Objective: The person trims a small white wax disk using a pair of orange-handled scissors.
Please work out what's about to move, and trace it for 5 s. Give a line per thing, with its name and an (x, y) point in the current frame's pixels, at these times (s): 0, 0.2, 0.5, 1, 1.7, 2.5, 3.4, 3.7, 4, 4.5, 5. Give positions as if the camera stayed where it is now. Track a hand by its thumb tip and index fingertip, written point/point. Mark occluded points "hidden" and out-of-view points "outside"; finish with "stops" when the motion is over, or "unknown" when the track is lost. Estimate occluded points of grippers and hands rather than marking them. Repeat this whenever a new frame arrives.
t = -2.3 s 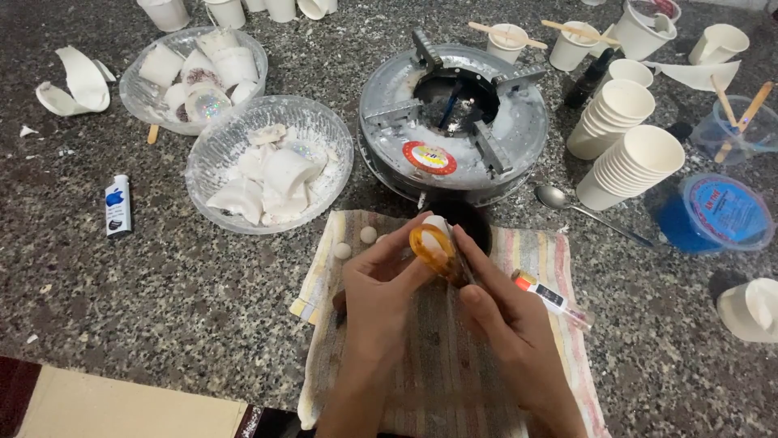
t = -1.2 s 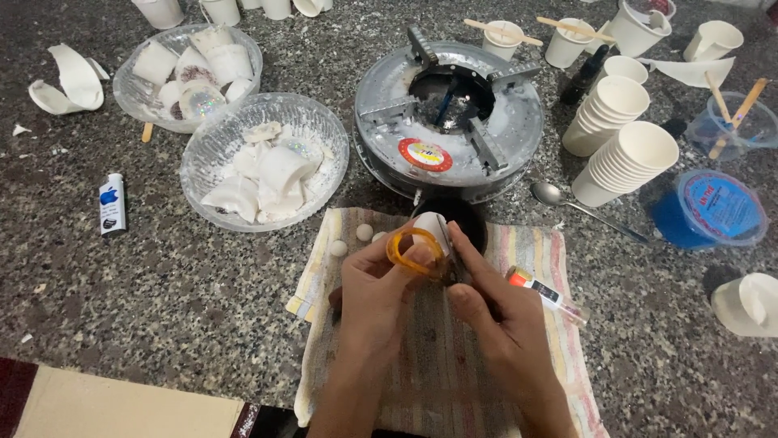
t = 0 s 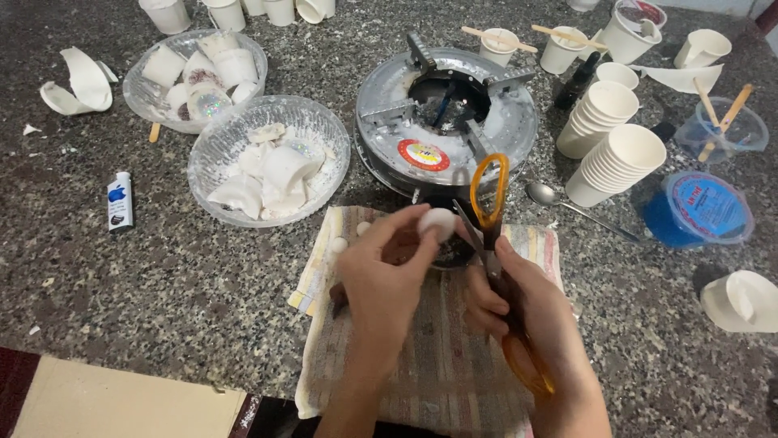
small white wax disk: (436, 225) (437, 229) (460, 272) (449, 306) stops
orange-handled scissors: (495, 270) (501, 267) (537, 281) (562, 287) (517, 305) (489, 310) (486, 312) stops
left hand: (438, 231)/(430, 209) (439, 231)/(428, 201) (462, 276)/(447, 266) (474, 316)/(442, 291) (470, 326)/(439, 275) (473, 313)/(442, 269) (472, 311)/(437, 270) stops
right hand: (500, 235)/(446, 228) (509, 234)/(457, 211) (519, 266)/(500, 222) (542, 290)/(547, 315) (502, 318)/(518, 320) (476, 320)/(488, 323) stops

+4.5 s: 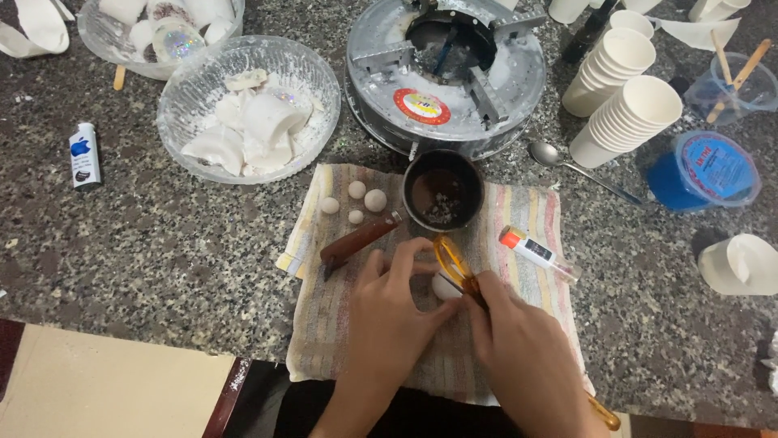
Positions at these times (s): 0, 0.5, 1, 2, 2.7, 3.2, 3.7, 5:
orange-handled scissors: (478, 294) (478, 297) (482, 299) (516, 281) (488, 284) stops
left hand: (463, 299)/(430, 248) (465, 298)/(428, 248) (465, 298)/(431, 250) (455, 304)/(439, 243) (456, 304)/(430, 257) (457, 304)/(430, 259) (455, 307)/(432, 264) (456, 307)/(430, 266)
right hand: (465, 304)/(481, 307) (465, 306)/(480, 306) (470, 311)/(487, 314) (499, 293)/(508, 286) (476, 297)/(488, 299) (474, 297)/(486, 300) (472, 297)/(489, 308) (476, 295)/(492, 309)

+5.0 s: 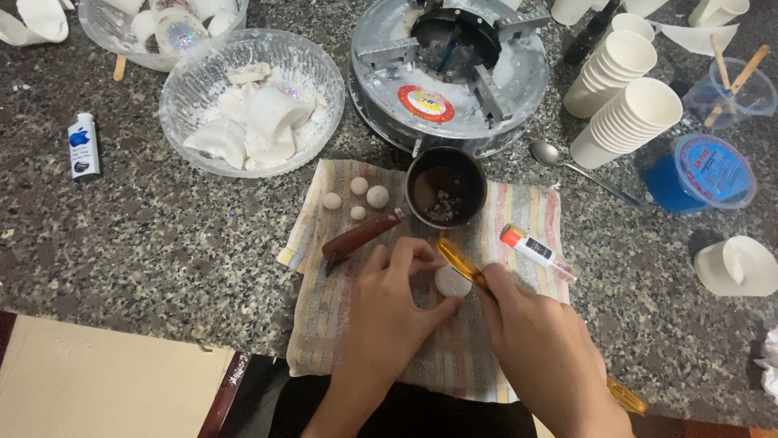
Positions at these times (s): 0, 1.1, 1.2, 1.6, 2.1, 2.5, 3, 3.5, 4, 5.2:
orange-handled scissors: (486, 286) (497, 298) (499, 301) (513, 289) (485, 287) (481, 285) (481, 285) (482, 286) (495, 291) (484, 269)
right hand: (478, 294)/(493, 307) (495, 310)/(507, 319) (497, 309)/(510, 323) (501, 306)/(503, 280) (475, 295)/(492, 294) (478, 294)/(496, 294) (480, 293)/(497, 294) (481, 294)/(503, 297) (505, 307)/(512, 299) (487, 273)/(505, 286)

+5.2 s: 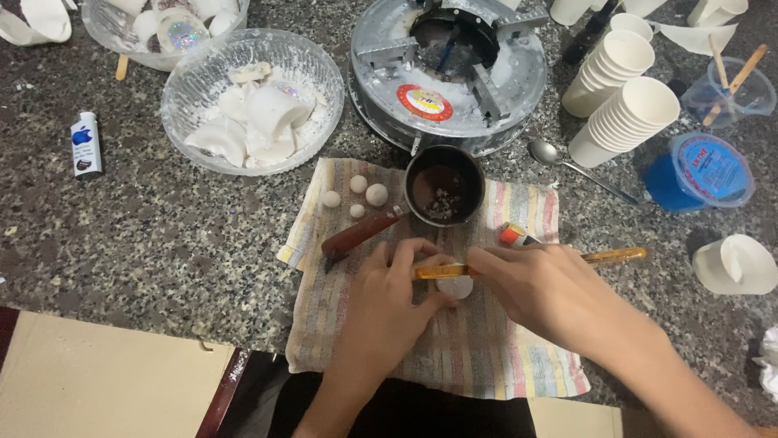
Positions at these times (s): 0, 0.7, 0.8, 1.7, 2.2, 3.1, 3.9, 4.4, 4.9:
small white wax disk: (455, 282) (454, 282) (454, 282) (452, 285) (452, 285) (449, 288) (448, 287) (449, 279) (455, 171)
orange-handled scissors: (484, 269) (489, 268) (492, 267) (527, 254) (505, 276) (488, 281) (496, 290) (530, 266) (534, 170)
left hand: (456, 296)/(432, 260) (457, 298)/(432, 258) (455, 298)/(433, 258) (475, 319)/(431, 250) (458, 313)/(437, 244) (455, 311)/(424, 254) (457, 312)/(423, 260) (453, 302)/(426, 259) (448, 195)/(445, 138)
right hand: (487, 272)/(504, 286) (513, 272)/(520, 283) (511, 270)/(519, 283) (511, 269)/(522, 251) (495, 293)/(502, 274) (488, 294)/(496, 294) (513, 307)/(501, 299) (520, 282)/(526, 267) (512, 180)/(534, 184)

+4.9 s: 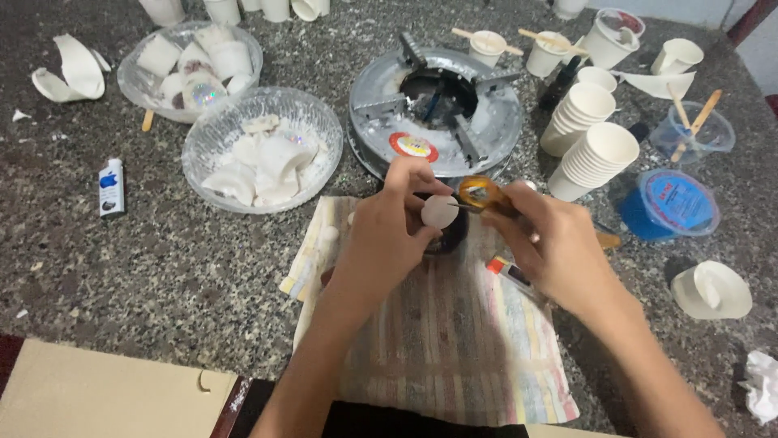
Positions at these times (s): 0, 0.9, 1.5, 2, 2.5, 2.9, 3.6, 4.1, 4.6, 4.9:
small white wax disk: (439, 212) (437, 199) (439, 199) (442, 201) (462, 210) (517, 233) (480, 209) (467, 210) (480, 194) (521, 131)
orange-handled scissors: (508, 209) (494, 200) (497, 199) (502, 195) (534, 206) (564, 237) (548, 240) (545, 234) (567, 197) (574, 176)
left hand: (435, 232)/(429, 184) (446, 214)/(448, 185) (445, 221)/(430, 157) (448, 229)/(424, 158) (466, 238)/(438, 147) (512, 269)/(490, 140) (475, 243)/(480, 175) (468, 237)/(442, 199) (479, 213)/(462, 169) (507, 163)/(497, 116)
right hand: (489, 218)/(509, 222) (479, 211)/(474, 204) (480, 212)/(480, 209) (480, 210)/(483, 210) (493, 222)/(490, 233) (518, 253)/(521, 268) (508, 244)/(519, 229) (508, 233)/(504, 213) (527, 189)/(506, 185) (526, 169)/(561, 198)

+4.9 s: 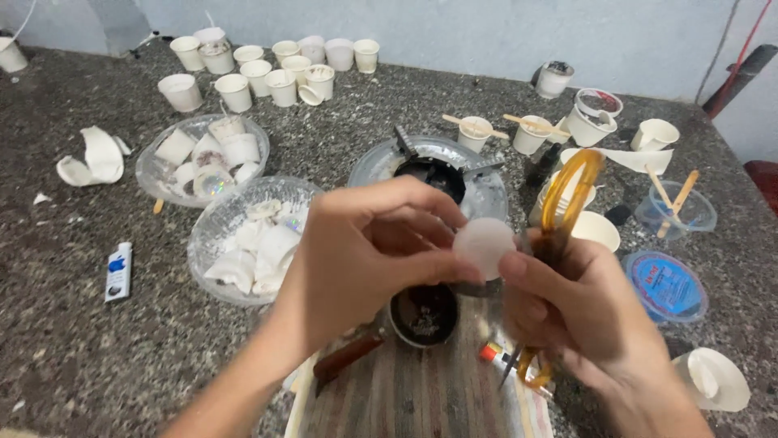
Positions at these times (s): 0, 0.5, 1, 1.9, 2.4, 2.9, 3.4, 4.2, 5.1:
small white wax disk: (485, 248) (504, 251) (511, 257) (487, 258) (485, 257) (493, 260) (483, 255) (468, 252) (465, 247)
orange-handled scissors: (545, 265) (557, 279) (589, 275) (586, 274) (589, 298) (603, 303) (584, 278) (570, 288) (562, 295)
left hand: (476, 272)/(466, 231) (496, 283)/(500, 220) (499, 280)/(512, 212) (485, 255)/(498, 254) (482, 260)/(494, 249) (489, 283)/(496, 216) (477, 249)/(502, 209) (467, 240)/(488, 222) (464, 235)/(479, 218)
right hand: (502, 258)/(535, 284) (539, 248)/(534, 294) (560, 280)/(539, 272) (539, 269)/(542, 257) (545, 278)/(555, 263) (560, 279)/(562, 260) (548, 279)/(539, 252) (535, 285)/(529, 249) (534, 287)/(525, 250)

